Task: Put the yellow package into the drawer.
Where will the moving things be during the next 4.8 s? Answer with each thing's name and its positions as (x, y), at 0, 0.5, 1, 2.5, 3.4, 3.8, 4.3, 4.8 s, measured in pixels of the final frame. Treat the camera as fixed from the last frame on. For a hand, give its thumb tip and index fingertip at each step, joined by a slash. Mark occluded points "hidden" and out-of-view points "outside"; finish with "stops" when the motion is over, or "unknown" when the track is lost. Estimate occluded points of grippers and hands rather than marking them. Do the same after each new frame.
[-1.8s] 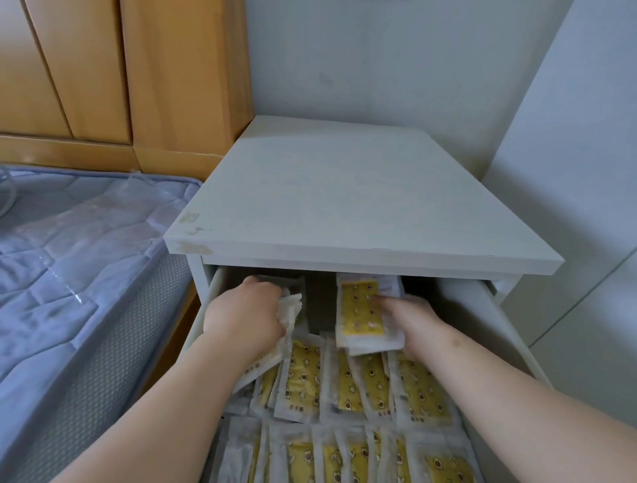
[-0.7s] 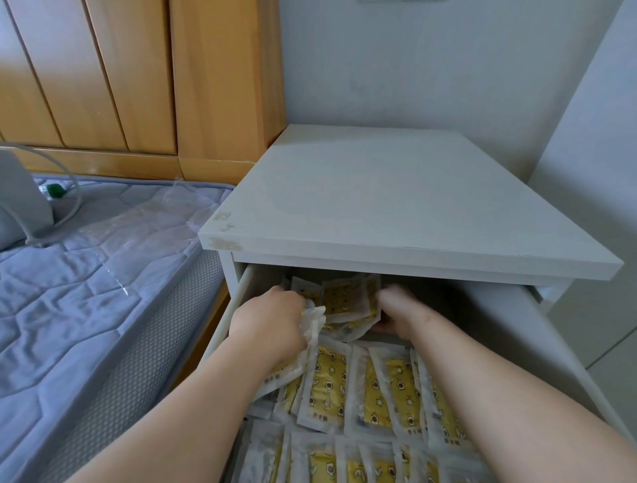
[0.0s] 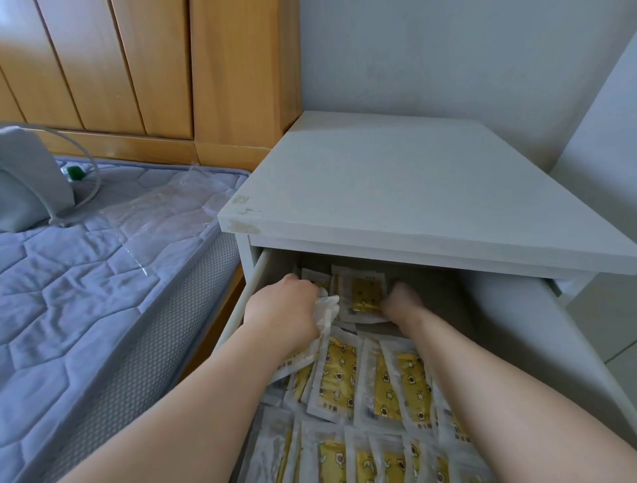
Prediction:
small stack of yellow packets: (358, 295) hidden hidden (311, 300) stops
bunch of yellow packets: (313, 334) (339, 327) (361, 314) (397, 298) (391, 305) (386, 307) (384, 309) (372, 310)
left hand: (318, 315)/(317, 301) (357, 306)/(349, 295) (343, 319)/(334, 304) (376, 283)/(369, 267) (355, 325)/(351, 293) (331, 305)/(333, 281) (336, 310)/(328, 292) (324, 296)/(321, 297)
right hand: (383, 299)/(384, 293) (361, 290)/(352, 294) (393, 306)/(391, 307) (389, 287)/(394, 280) (398, 307)/(411, 304) (397, 308)/(409, 304) (396, 309)/(410, 307) (384, 313)/(399, 310)

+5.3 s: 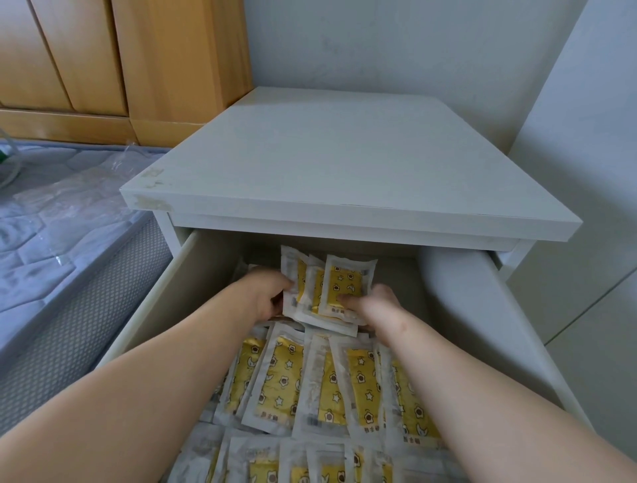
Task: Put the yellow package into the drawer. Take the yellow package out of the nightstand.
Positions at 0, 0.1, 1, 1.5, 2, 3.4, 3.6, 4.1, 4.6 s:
left hand: (295, 286)/(298, 281) (298, 286)/(302, 281) (321, 300)/(320, 270) (313, 312)/(312, 260) (319, 320)/(317, 267) unknown
right hand: (335, 294)/(356, 293) (337, 296)/(359, 292) (358, 293)/(363, 289) (353, 299)/(359, 288) (347, 306)/(371, 277) unknown

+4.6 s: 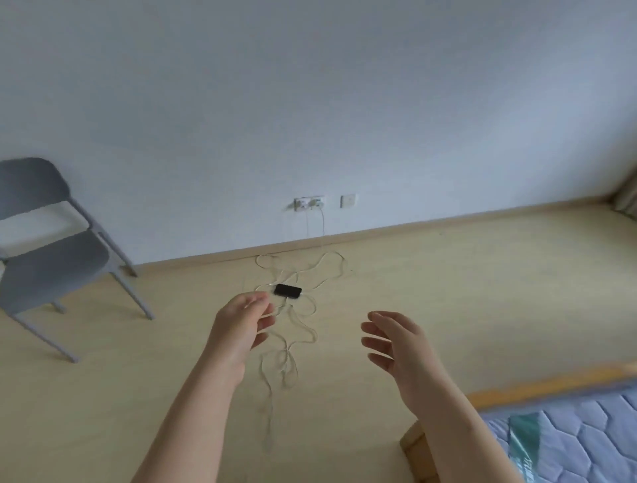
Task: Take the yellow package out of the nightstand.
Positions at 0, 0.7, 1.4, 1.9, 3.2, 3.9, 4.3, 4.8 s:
left hand: (265, 295)/(269, 296) (461, 177)/(464, 179) (632, 152)/(636, 153) outside outside unknown
right hand: (372, 317)/(365, 316) (506, 195)/(503, 192) outside outside outside unknown

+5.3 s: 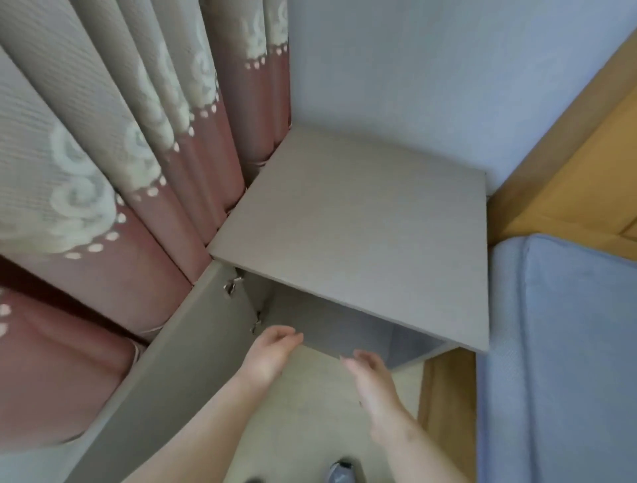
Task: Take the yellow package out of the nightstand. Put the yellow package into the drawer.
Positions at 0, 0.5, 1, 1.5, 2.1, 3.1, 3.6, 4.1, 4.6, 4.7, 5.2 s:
pair of yellow packets: (298, 277) (298, 277) (298, 277) (298, 277) (297, 272) (296, 335) (292, 331) (288, 332) (286, 329) (287, 331) (278, 347)
handful of yellow packets: hidden (308, 280) (308, 280) (308, 280) (310, 277) (319, 321) (324, 339) (325, 347) (323, 335) (325, 333) (316, 346)
single white-backed packet: (379, 288) (379, 288) (379, 288) (378, 287) (340, 293) stops
left hand: (300, 330)/(298, 327) (293, 336)/(293, 332) (300, 331)/(295, 310) (305, 336)/(301, 312) (300, 337)/(299, 313) (286, 367)/(292, 339) (298, 356)/(300, 324) (287, 345)/(290, 345) (279, 327)/(279, 332) (278, 326)/(282, 327) (269, 344)/(272, 339)
right hand: (340, 356)/(347, 350) (319, 344)/(325, 342) (342, 324)/(347, 319) (352, 290)/(369, 281) (293, 295)/(298, 274) (309, 350)/(315, 317) (327, 359)/(327, 342) (330, 361)/(321, 341) (324, 337)/(326, 332) (324, 333)/(326, 328) (313, 344)/(313, 343)

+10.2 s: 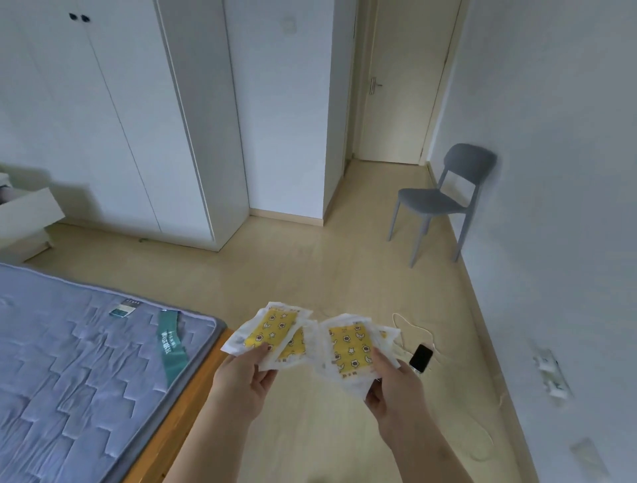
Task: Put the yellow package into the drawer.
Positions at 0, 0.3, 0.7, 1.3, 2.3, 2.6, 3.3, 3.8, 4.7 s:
pair of yellow packets: (274, 336) (286, 223) (272, 174) (187, 148) (48, 134) outside outside outside outside
handful of yellow packets: (354, 351) (340, 235) (307, 173) (210, 144) (67, 128) (19, 126) outside outside outside
left hand: (272, 344)/(262, 334) (284, 228)/(279, 224) (273, 180)/(268, 178) (190, 150)/(169, 146) (55, 133)/(39, 135) outside outside outside outside
right hand: (367, 351)/(364, 353) (348, 235)/(346, 236) (311, 174)/(310, 177) (208, 148)/(207, 139) (61, 131)/(56, 130) (11, 126)/(6, 124) outside outside outside

